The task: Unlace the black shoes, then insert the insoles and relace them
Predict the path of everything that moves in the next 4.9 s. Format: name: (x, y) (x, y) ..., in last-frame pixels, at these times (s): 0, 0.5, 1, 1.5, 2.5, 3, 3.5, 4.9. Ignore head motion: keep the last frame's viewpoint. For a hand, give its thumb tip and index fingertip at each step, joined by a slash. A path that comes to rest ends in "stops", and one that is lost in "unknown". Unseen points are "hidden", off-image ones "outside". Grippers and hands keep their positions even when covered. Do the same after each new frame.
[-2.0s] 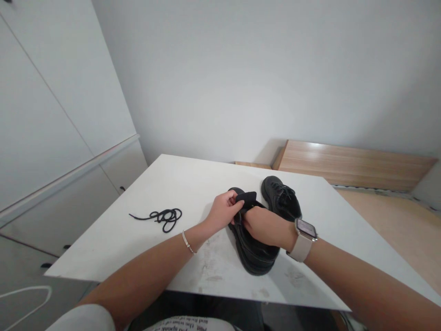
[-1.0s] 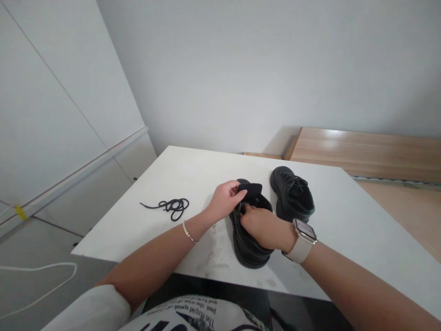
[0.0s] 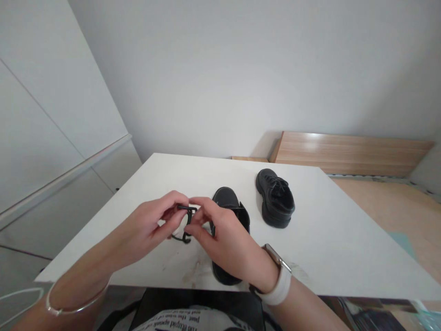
black shoelace: (187, 222) (229, 218) (227, 227) (255, 201) (209, 199) (208, 204) (227, 199) (228, 197)
left hand: (183, 211)/(185, 212) (166, 203)/(172, 205) (93, 168)/(84, 174) (103, 160)/(97, 139) (209, 195)/(211, 199) (210, 207)/(212, 209) stops
right hand: (186, 229)/(185, 208) (254, 214)/(248, 234) (347, 260)/(329, 264) (423, 239)/(418, 226) (244, 205)/(241, 207) stops

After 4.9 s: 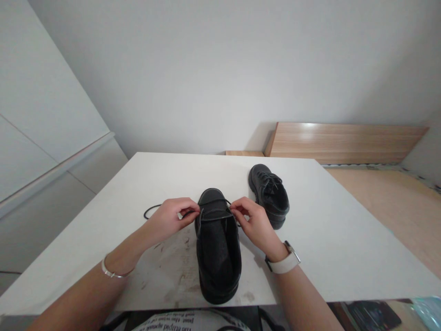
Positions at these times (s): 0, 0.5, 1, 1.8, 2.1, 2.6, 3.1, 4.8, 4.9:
black leather shoe: (217, 245) (206, 247) (208, 247) (207, 248) (207, 249) (210, 247) (208, 249) (209, 245) (209, 245)
black shoelace: (214, 200) (215, 201) (212, 201) (209, 202) (212, 203) (164, 205) (217, 194) (193, 180) (193, 174)
left hand: (199, 213)/(199, 217) (203, 209)/(203, 211) (197, 213)/(199, 214) (199, 209)/(207, 204) (199, 216)/(206, 220) (199, 211)/(203, 219) (217, 199)/(218, 200) unknown
right hand: (232, 209)/(230, 212) (227, 219)/(231, 218) (228, 215)/(229, 217) (225, 213)/(224, 207) (224, 219)/(217, 215) (232, 210)/(224, 214) (219, 195)/(219, 195) (207, 101)/(189, 92) unknown

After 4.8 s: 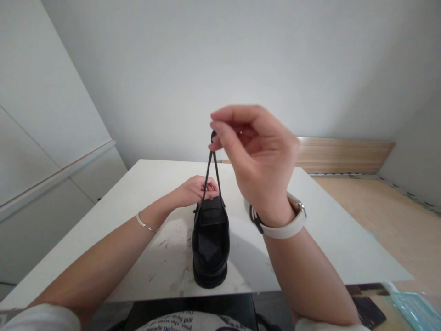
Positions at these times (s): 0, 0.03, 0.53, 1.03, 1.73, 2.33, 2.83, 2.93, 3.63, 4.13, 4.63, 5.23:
black shoelace: (211, 170) (213, 165) (213, 140) (196, 133) (220, 136) (214, 176) (216, 184) (218, 189) (214, 202) stops
right hand: (222, 126)/(212, 121) (227, 110)/(216, 103) (230, 56)/(231, 44) unknown

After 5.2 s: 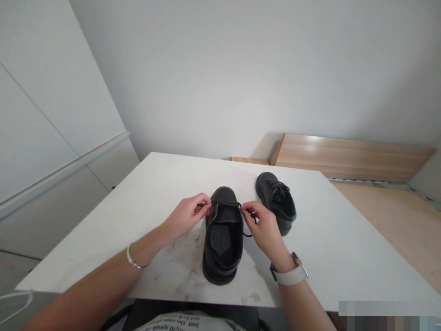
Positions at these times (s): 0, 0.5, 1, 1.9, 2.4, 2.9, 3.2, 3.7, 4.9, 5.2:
black shoelace: (225, 203) (224, 203) (225, 203) (225, 206) (226, 205) (235, 207) (238, 184) (233, 191) (225, 207) (226, 206)
left hand: (211, 206)/(211, 209) (210, 205)/(210, 209) (211, 207)/(211, 211) (216, 212)/(221, 208) (218, 207)/(218, 212) (236, 134)/(229, 138) (256, 145)/(244, 146) (239, 160)/(241, 145) (207, 213)/(211, 216) (209, 211)/(213, 213)
right hand: (244, 210)/(240, 210) (244, 210)/(240, 211) (244, 210)/(239, 212) (241, 215)/(232, 209) (237, 206)/(233, 209) (277, 143)/(273, 142) (252, 145)/(251, 145) (250, 161)/(251, 166) (251, 220)/(248, 224) (246, 213)/(245, 216)

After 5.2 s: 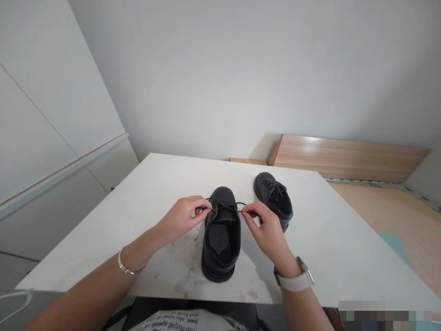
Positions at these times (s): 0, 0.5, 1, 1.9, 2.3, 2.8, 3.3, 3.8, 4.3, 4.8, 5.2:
left hand: (208, 210)/(212, 212) (211, 210)/(215, 213) (218, 215)/(220, 205) (223, 171)/(226, 176) (231, 174)/(232, 179) (230, 187)/(230, 183) (207, 180)/(207, 181) (199, 204)/(200, 205) (208, 221)/(213, 225) (210, 221)/(216, 225) (212, 222)/(216, 225)
right hand: (245, 211)/(243, 215) (244, 211)/(240, 214) (235, 215)/(232, 206) (242, 182)/(239, 182) (238, 179)/(236, 180) (229, 187)/(231, 185) (257, 188)/(256, 184) (259, 209)/(255, 207) (246, 223)/(238, 225) (246, 223)/(237, 224) (242, 221)/(234, 221)

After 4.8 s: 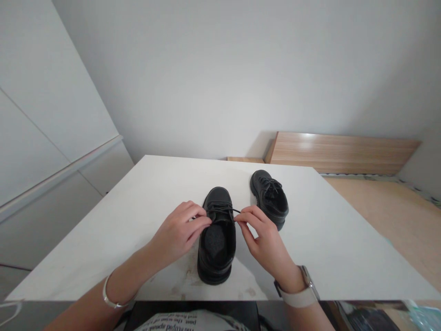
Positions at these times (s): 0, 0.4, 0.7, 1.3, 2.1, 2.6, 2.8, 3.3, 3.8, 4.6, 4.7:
left hand: (206, 222)/(211, 225) (208, 223)/(212, 226) (211, 222)/(215, 224) (204, 219)/(209, 221) (206, 216)/(210, 218) (207, 219)/(210, 219) (208, 220)/(213, 218) (206, 222)/(217, 215) (211, 213)/(216, 216) (219, 211)/(221, 201) (220, 215)/(221, 198)
right hand: (242, 222)/(233, 224) (238, 220)/(229, 221) (237, 219)/(227, 219) (244, 221)/(239, 223) (239, 217)/(232, 219) (239, 217)/(230, 219) (239, 218)/(230, 219) (236, 225)/(223, 213) (234, 216)/(225, 219) (220, 203)/(216, 202) (221, 203)/(217, 202)

